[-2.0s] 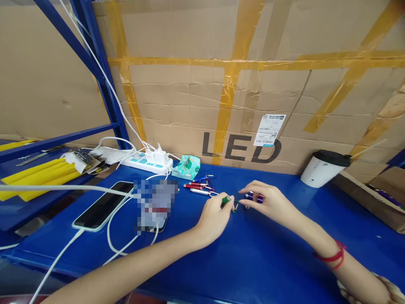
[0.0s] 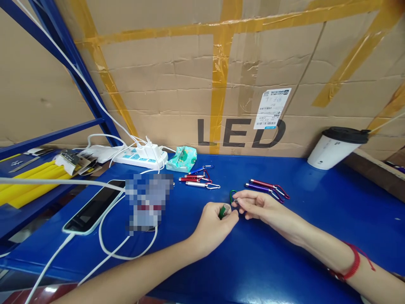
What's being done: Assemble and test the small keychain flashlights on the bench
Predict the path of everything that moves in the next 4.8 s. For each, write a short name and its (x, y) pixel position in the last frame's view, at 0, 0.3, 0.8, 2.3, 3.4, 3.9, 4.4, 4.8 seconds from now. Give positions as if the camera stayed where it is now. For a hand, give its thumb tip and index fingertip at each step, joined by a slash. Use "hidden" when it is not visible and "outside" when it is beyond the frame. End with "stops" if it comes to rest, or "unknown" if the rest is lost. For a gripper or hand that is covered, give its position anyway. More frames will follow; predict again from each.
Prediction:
green keychain flashlight: (222, 212) (222, 213) (220, 209) (229, 211) (232, 208) (232, 213) (231, 204) (233, 212)
small silver end cap: (235, 200) (236, 199) (240, 197) (236, 207) (239, 209) (238, 213) (237, 204) (240, 213)
left hand: (237, 212)/(221, 220) (237, 213)/(221, 222) (232, 209)/(219, 219) (235, 213)/(229, 219) (233, 209)/(239, 216) (230, 212)/(236, 217) (232, 206)/(240, 205) (233, 214)/(239, 218)
right hand: (236, 200)/(229, 198) (236, 196)/(230, 197) (239, 195)/(232, 194) (234, 208)/(234, 207) (242, 210)/(238, 209) (237, 210)/(238, 214) (236, 208)/(240, 205) (243, 211)/(241, 213)

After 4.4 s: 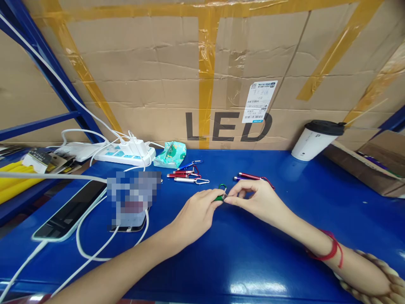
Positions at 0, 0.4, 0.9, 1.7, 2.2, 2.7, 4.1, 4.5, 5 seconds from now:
green keychain flashlight: (219, 198) (221, 206) (223, 206) (220, 201) (220, 203) (222, 213) (223, 208) (221, 204) (220, 212)
small silver end cap: (225, 198) (227, 207) (228, 205) (226, 200) (226, 202) (228, 213) hidden (227, 204) (226, 212)
left hand: (220, 200)/(228, 198) (221, 207)/(226, 211) (222, 209)/(228, 203) (223, 202)/(228, 206) (223, 203)/(229, 208) (223, 214)/(226, 219) (221, 209)/(226, 210) (221, 204)/(228, 206) (217, 214)/(219, 214)
right hand: (224, 202)/(228, 198) (230, 204)/(228, 206) (222, 206)/(227, 210) (224, 202)/(226, 198) (234, 200)/(228, 200) (233, 210)/(230, 213) (220, 211)/(230, 218) (234, 204)/(230, 203) (226, 210)/(227, 214)

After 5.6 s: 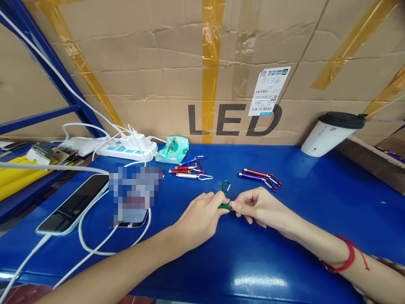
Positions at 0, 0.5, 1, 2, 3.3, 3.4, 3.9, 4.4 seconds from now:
green keychain flashlight: (224, 207) (218, 196) (207, 183) (211, 195) (207, 190) (208, 189) (214, 196) (215, 197)
green carabiner clip: (226, 187) (226, 187) (228, 194) (228, 200) (224, 197) (225, 196) (227, 205) (227, 203)
small silver end cap: (230, 206) (227, 193) (222, 190) (213, 184) (206, 180) (207, 180) (217, 188) (217, 188)
left hand: (222, 209)/(225, 211) (222, 196)/(225, 193) (212, 180)/(213, 192) (224, 195)/(217, 198) (223, 190)/(214, 192) (221, 189)/(213, 193) (225, 195)/(219, 203) (226, 195)/(219, 202)
right hand: (226, 207)/(233, 215) (234, 188)/(231, 185) (234, 194)/(232, 194) (234, 205)/(221, 194) (233, 199)/(223, 193) (234, 202)/(223, 189) (231, 212)/(225, 205) (231, 207)/(227, 207)

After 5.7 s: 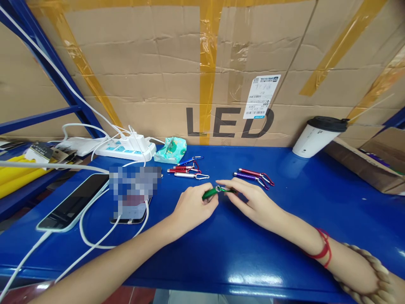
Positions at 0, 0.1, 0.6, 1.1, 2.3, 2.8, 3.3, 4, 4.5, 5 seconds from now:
green keychain flashlight: (211, 193) (212, 196) (218, 202) (220, 195) (225, 198) stops
green carabiner clip: (226, 190) (225, 194) (233, 202) (233, 197) hidden hidden hidden hidden hidden hidden
left hand: (214, 196)/(207, 201) (213, 198)/(207, 206) (216, 206)/(217, 200) (213, 184)/(212, 185) (201, 174)/(206, 185) (205, 177)/(211, 189) (206, 178)/(212, 190) stops
right hand: (230, 193)/(216, 182) (231, 198)/(215, 183) (219, 202)/(215, 205) (222, 198)/(213, 190) (221, 196)/(215, 200) (220, 201)/(213, 198) (220, 201)/(213, 196) (220, 200)/(213, 196) (219, 202)/(212, 196) (220, 201)/(215, 201)

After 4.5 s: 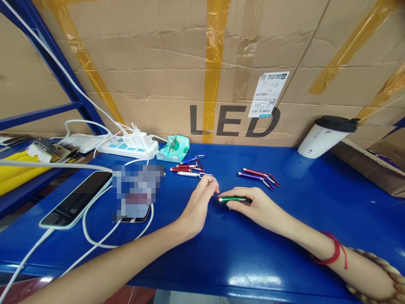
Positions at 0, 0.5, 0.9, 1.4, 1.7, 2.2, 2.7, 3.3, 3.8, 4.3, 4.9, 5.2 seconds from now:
right hand: (224, 203)/(216, 196) (225, 201)/(219, 201) (225, 200)/(216, 195) (224, 200)/(217, 201) (224, 203)/(218, 202) (224, 202)/(216, 200) (223, 204)/(219, 203) (225, 200)/(217, 198) (226, 197)/(221, 202) (222, 207)/(222, 206) (225, 202)/(219, 205) (225, 199)/(218, 203)

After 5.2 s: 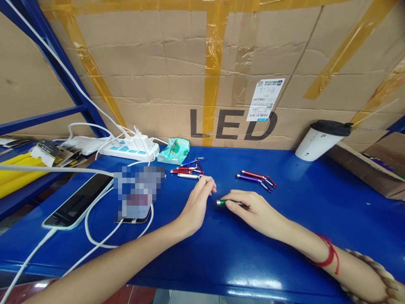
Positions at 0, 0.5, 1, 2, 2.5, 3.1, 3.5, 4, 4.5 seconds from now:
green keychain flashlight: (227, 203) (243, 187) (246, 185) (254, 182) stops
silver keychain flashlight: (190, 176) (195, 178) (207, 190) (225, 203) (227, 206) (229, 195) (226, 204) (230, 202) (228, 200)
left hand: (210, 181)/(214, 191) (189, 188)/(196, 172) (206, 190)/(207, 190) (220, 191)/(219, 189) (228, 193)/(224, 192) (213, 187)/(217, 187) (209, 181)/(214, 182) (213, 184)/(218, 187) (212, 184)/(218, 189)
right hand: (224, 201)/(217, 204) (243, 187)/(240, 185) (236, 186)/(232, 176) (224, 206)/(218, 200) (223, 208)/(214, 214) (226, 198)/(221, 199) (223, 206)/(216, 206) (222, 206)/(220, 206) (225, 201)/(221, 204)

